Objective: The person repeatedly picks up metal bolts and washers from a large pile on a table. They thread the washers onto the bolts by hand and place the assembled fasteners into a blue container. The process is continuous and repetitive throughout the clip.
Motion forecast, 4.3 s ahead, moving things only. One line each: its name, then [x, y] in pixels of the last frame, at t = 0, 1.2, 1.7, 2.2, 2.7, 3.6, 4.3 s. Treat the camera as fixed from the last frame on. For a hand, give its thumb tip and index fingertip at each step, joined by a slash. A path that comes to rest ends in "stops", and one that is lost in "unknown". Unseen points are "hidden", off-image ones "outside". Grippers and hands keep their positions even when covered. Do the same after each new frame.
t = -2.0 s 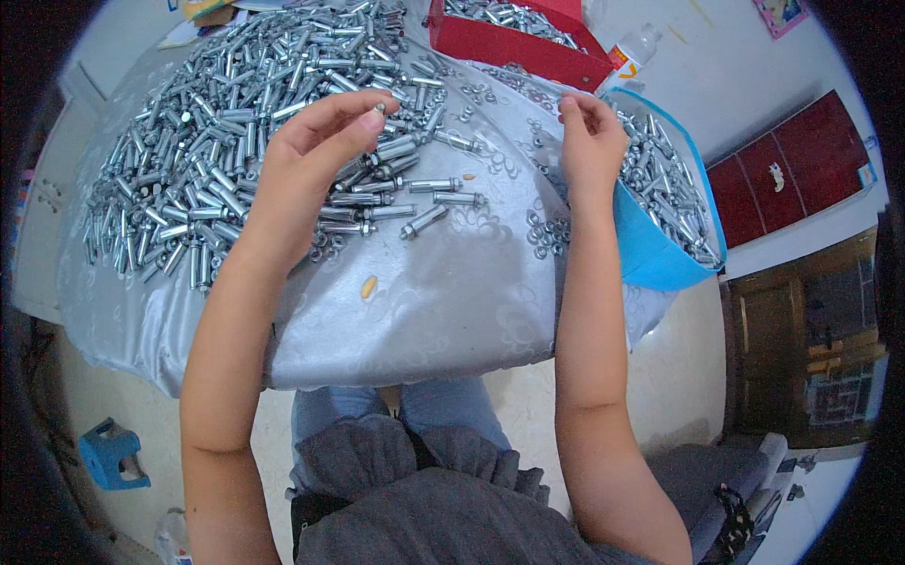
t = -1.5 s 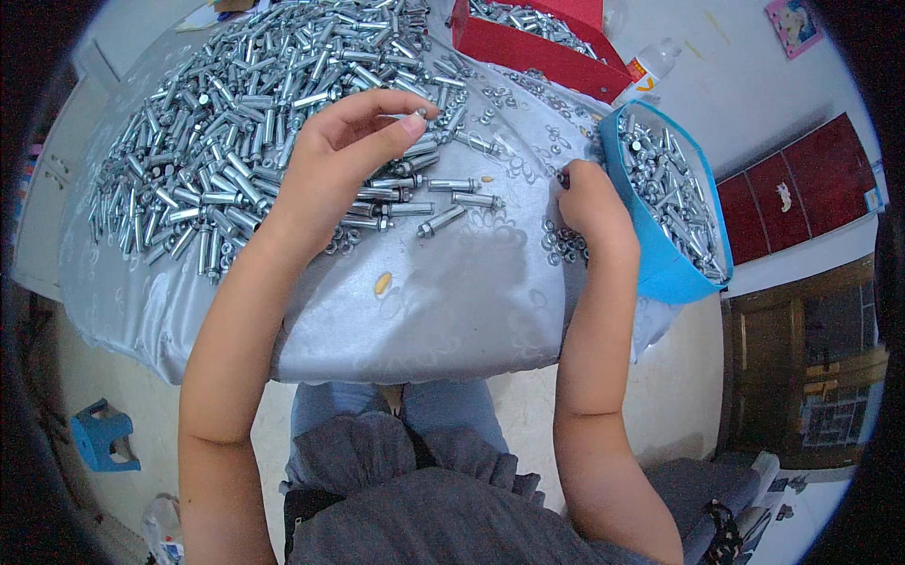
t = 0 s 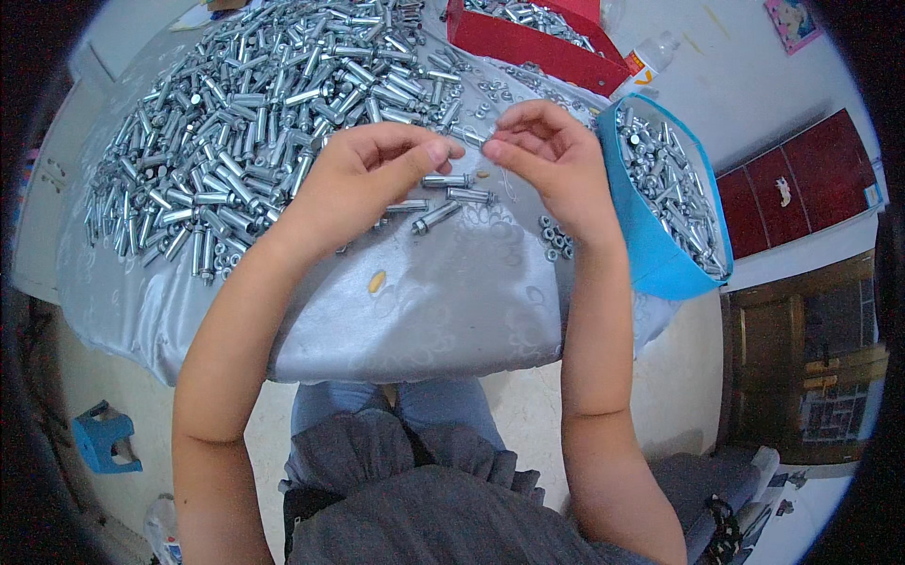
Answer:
silver expansion bolt: [441, 151] [402, 177] [412, 175] [405, 168] [406, 167] [427, 178] [424, 170]
small metal washer: [485, 144] [428, 168] hidden hidden hidden hidden hidden
small metal washer: hidden hidden hidden hidden [549, 166] [446, 173] [436, 164]
left hand: [443, 150]/[452, 157] [421, 151]/[419, 163] [429, 153]/[429, 164] [420, 146]/[425, 154] [420, 147]/[425, 155] [433, 170]/[429, 179] [427, 154]/[430, 164]
right hand: [496, 149]/[501, 126] [435, 179]/[443, 164] [436, 181]/[437, 167] [554, 166]/[558, 160] [556, 169]/[563, 173] [455, 176]/[447, 178] [448, 176]/[447, 161]

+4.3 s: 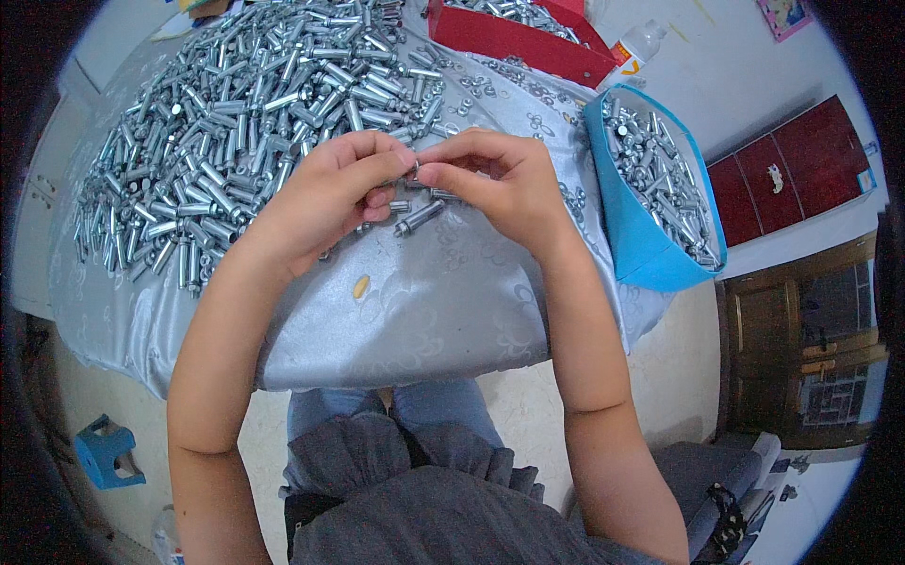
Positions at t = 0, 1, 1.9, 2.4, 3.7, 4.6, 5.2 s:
silver expansion bolt: [404, 172] [392, 181] [401, 186] [395, 196] [402, 196] [398, 182] [401, 188]
left hand: [407, 155]/[411, 165] [409, 164]/[410, 172] [407, 164]/[409, 178] [407, 158]/[412, 185] [402, 146]/[414, 167] [398, 143]/[410, 160] [399, 145]/[412, 172]
right hand: [429, 177]/[428, 161] [539, 173]/[545, 167] [422, 190]/[424, 159] [418, 190]/[414, 173] [417, 191]/[411, 183] [410, 215]/[412, 190] [420, 211]/[419, 175]

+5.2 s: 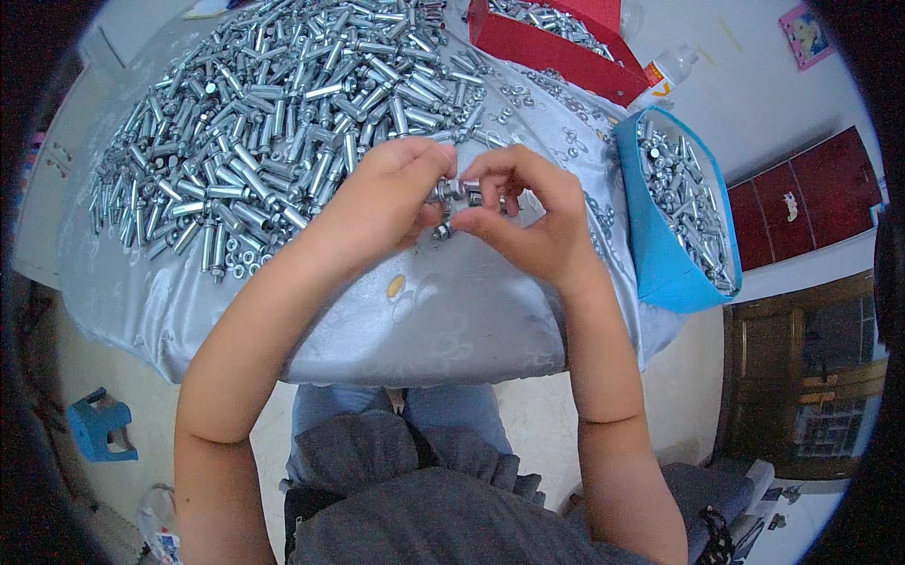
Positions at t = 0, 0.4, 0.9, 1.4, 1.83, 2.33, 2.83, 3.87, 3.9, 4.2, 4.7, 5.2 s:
silver expansion bolt: [445, 191] [448, 197] [446, 202] [448, 210] [449, 206] [450, 211] [451, 208] [474, 171] [475, 171] [473, 167] [468, 166] [486, 249]
small hex nut: [458, 192] [461, 197] [456, 200] [459, 210] [463, 204] [459, 210] [460, 207] hidden hidden hidden hidden hidden
left hand: [448, 148]/[456, 176] [454, 154]/[457, 189] [455, 157]/[459, 191] [459, 167]/[466, 186] [461, 166]/[459, 197] [462, 175]/[475, 195] [450, 172]/[465, 190] [466, 140]/[447, 210] [466, 141]/[446, 213] [463, 139]/[455, 196] [462, 137]/[450, 196] [485, 248]/[470, 262]
right hand: [464, 216]/[467, 180] [469, 218]/[470, 187] [468, 230]/[471, 195] [466, 233]/[470, 197] [474, 226]/[478, 191] [460, 230]/[461, 191] [461, 227]/[456, 192] [504, 152]/[483, 197] [506, 152]/[486, 197] [503, 147]/[502, 200] [502, 145]/[498, 197] [551, 120]/[537, 162]

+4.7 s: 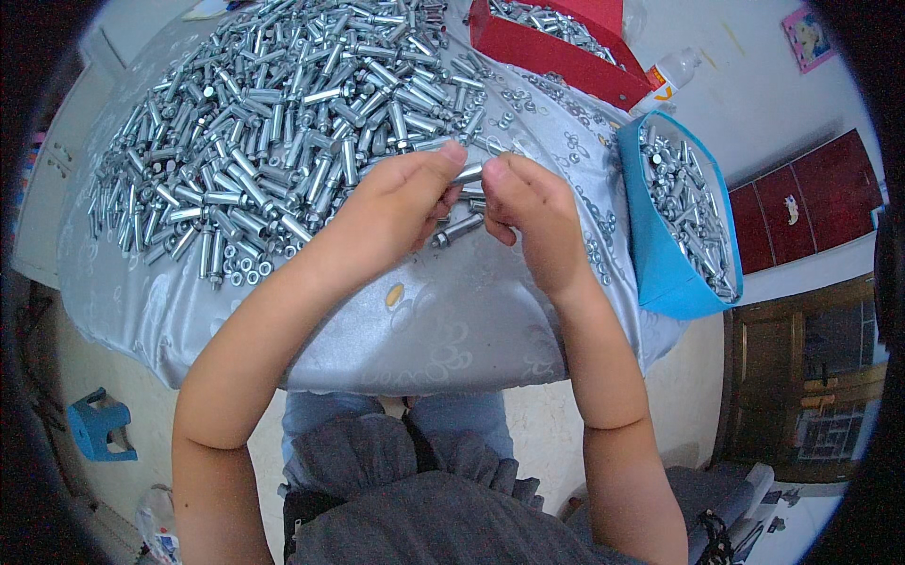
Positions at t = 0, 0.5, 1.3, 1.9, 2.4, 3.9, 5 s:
silver expansion bolt: [468, 174] [487, 259] hidden hidden hidden hidden hidden
left hand: [463, 144]/[450, 205] [485, 258]/[470, 272] [352, 54]/[451, 111] [289, 136]/[288, 122] [294, 132]/[293, 113] [307, 105]/[307, 98] [307, 133]/[307, 127]
right hand: [503, 153]/[498, 206] [553, 128]/[539, 170] [563, 126]/[554, 161] [515, 136]/[515, 133] [510, 142]/[507, 137] [492, 132]/[493, 126] [427, 14]/[459, 10]

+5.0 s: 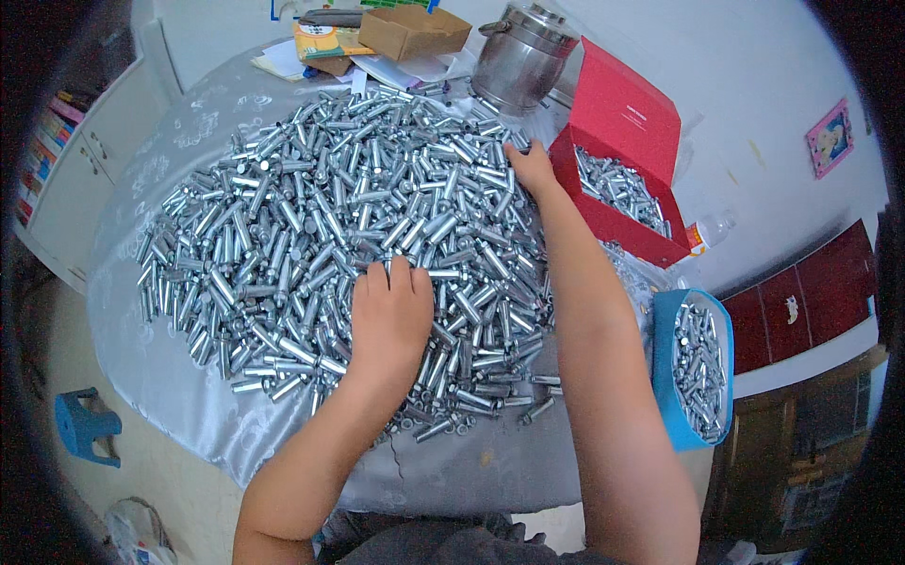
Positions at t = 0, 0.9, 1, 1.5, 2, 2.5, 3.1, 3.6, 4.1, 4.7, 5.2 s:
silver expansion bolt: hidden [483, 105] [483, 105] [497, 100] [515, 94] [594, 213] [613, 304] [611, 321] [609, 325] [612, 328] [620, 327]
left hand: [411, 293]/[410, 288] [409, 301]/[408, 284] [410, 302]/[409, 285] [412, 304]/[410, 286] [409, 296]/[410, 281] [391, 282]/[396, 266] [394, 270]/[400, 257] [386, 262]/[385, 235] [367, 288]/[380, 251] [360, 311]/[368, 278] [354, 256]/[344, 245]
right hand: [506, 144]/[532, 140] [469, 121]/[508, 113] [466, 122]/[496, 118] [485, 134]/[492, 127] [508, 108]/[515, 112] [581, 218]/[582, 220] [595, 294]/[587, 295] [612, 302]/[586, 305] [608, 308]/[584, 307] [611, 309]/[590, 314] [620, 309]/[598, 310]

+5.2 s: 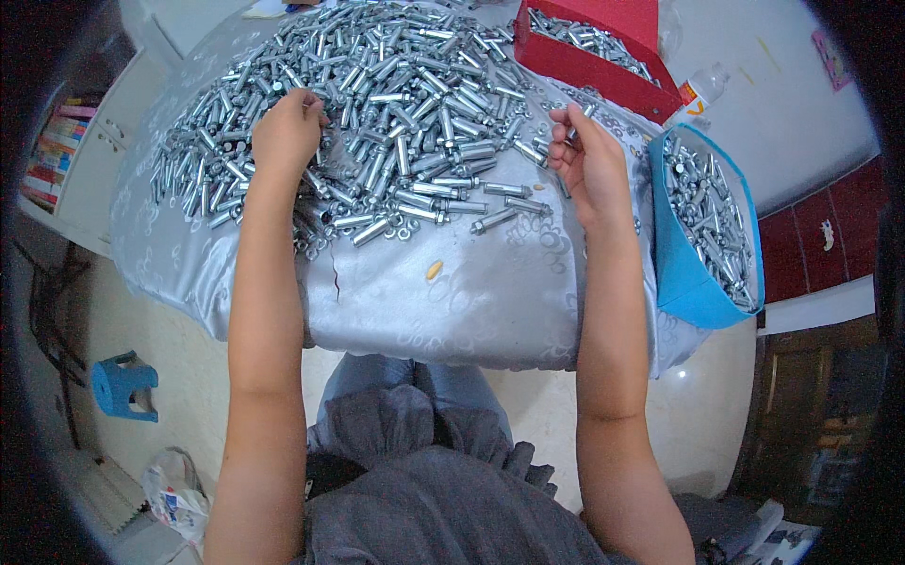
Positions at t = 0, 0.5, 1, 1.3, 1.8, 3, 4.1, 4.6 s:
left hand: [318, 109]/[312, 106] [303, 129]/[303, 96] [261, 100]/[259, 73] [305, 116]/[305, 99] [314, 103]/[314, 94] [298, 108]/[297, 105] [308, 118]/[306, 97] [319, 117]/[295, 98]

